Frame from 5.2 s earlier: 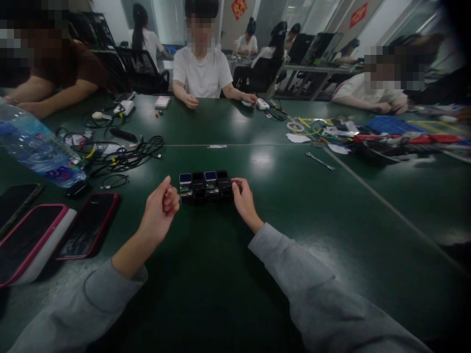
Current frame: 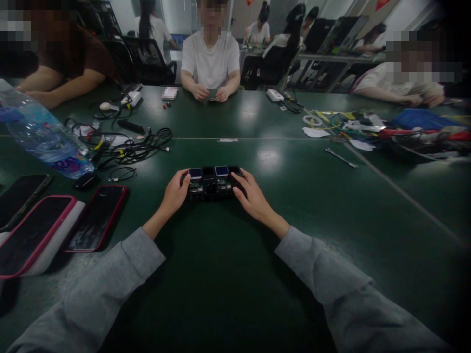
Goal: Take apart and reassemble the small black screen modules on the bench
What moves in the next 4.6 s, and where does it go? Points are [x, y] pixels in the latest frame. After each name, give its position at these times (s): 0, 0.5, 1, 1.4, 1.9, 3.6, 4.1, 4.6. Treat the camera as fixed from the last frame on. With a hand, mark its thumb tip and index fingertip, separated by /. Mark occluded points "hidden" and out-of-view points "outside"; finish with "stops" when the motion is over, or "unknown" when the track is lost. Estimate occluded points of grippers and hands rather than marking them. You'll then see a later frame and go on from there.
black plastic case: [236, 180] [236, 180] [236, 180] [242, 176] [241, 178] hidden [440, 247] [440, 247]
right hand: [235, 190]/[231, 173] [234, 191]/[232, 173] [233, 192]/[233, 174] [255, 178]/[248, 169] [239, 185]/[240, 171] unknown

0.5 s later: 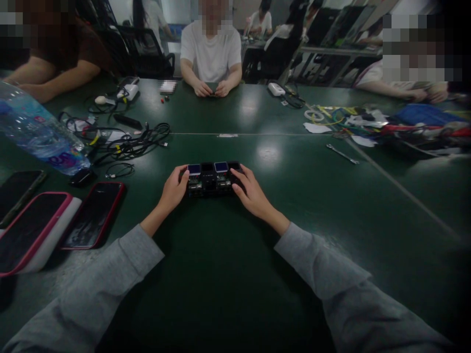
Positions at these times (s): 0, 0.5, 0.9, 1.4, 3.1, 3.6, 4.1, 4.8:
black plastic case: [235, 176] [235, 177] [241, 172] [240, 174] hidden [439, 243] stops
right hand: [233, 187]/[231, 169] [232, 188]/[232, 170] [254, 174]/[247, 165] [239, 181]/[240, 167] unknown

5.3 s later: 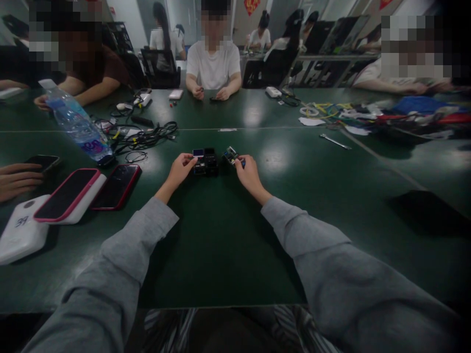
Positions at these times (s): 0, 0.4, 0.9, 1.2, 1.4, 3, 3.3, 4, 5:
black plastic case: [423, 209] [423, 209] [423, 209] [423, 209] [423, 209] [423, 209] [423, 209] hidden [207, 208]
green circuit board with screen: [233, 157] [231, 158] [229, 160] [230, 162] [230, 162] hidden hidden hidden [206, 207]

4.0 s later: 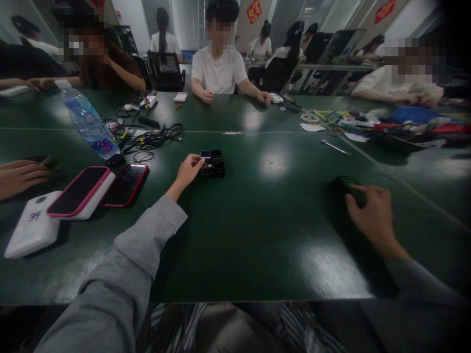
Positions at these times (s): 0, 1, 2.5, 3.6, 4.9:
black plastic case: [218, 163] [218, 163] [224, 166] [233, 166] [237, 170]

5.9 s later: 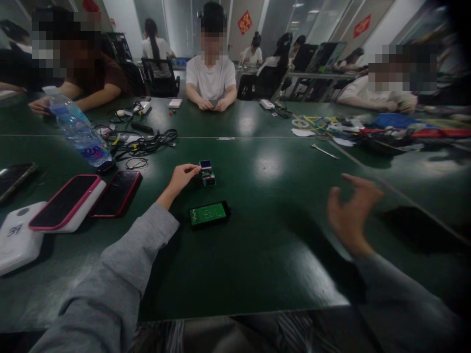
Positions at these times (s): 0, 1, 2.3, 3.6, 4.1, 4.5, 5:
black plastic case: [419, 226] [419, 226] [419, 226] [419, 226] [419, 226] [302, 194] [225, 174]
green circuit board with screen: [208, 174] [223, 175] [228, 173] hidden hidden hidden [225, 170]

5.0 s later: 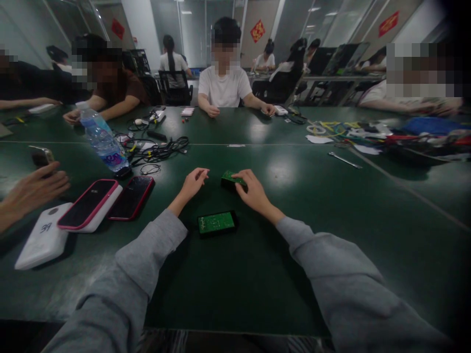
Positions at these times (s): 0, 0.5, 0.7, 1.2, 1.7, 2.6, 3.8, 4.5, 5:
black plastic case: [217, 224] [217, 224] [217, 224] [217, 224] [217, 224] [217, 224] [215, 225] [237, 187] [243, 184]
green circuit board with screen: [216, 223] [216, 223] [216, 223] [216, 223] [216, 223] [216, 223] [213, 223] [237, 185] [241, 182]
black plastic case: [234, 182] [232, 183] [233, 183] [234, 183] [232, 183] [232, 185] [209, 207] [234, 178] [235, 175]
green circuit board with screen: [234, 177] [232, 178] [233, 179] [233, 179] [232, 178] [231, 180] [207, 204] [234, 175] [235, 172]
left hand: [207, 172]/[209, 172] [208, 173]/[210, 175] [208, 173]/[211, 176] [208, 173]/[211, 177] [208, 173]/[211, 178] [209, 174]/[211, 179] [206, 169]/[210, 176] [203, 169]/[207, 170] [199, 162]/[213, 161]
right hand: [238, 185]/[234, 177] [240, 179]/[237, 172] [243, 175]/[240, 172] [242, 177]/[238, 176] [235, 184]/[232, 176] [233, 187]/[232, 180] [213, 240]/[201, 202] [235, 195]/[236, 169] [259, 164]/[248, 163]

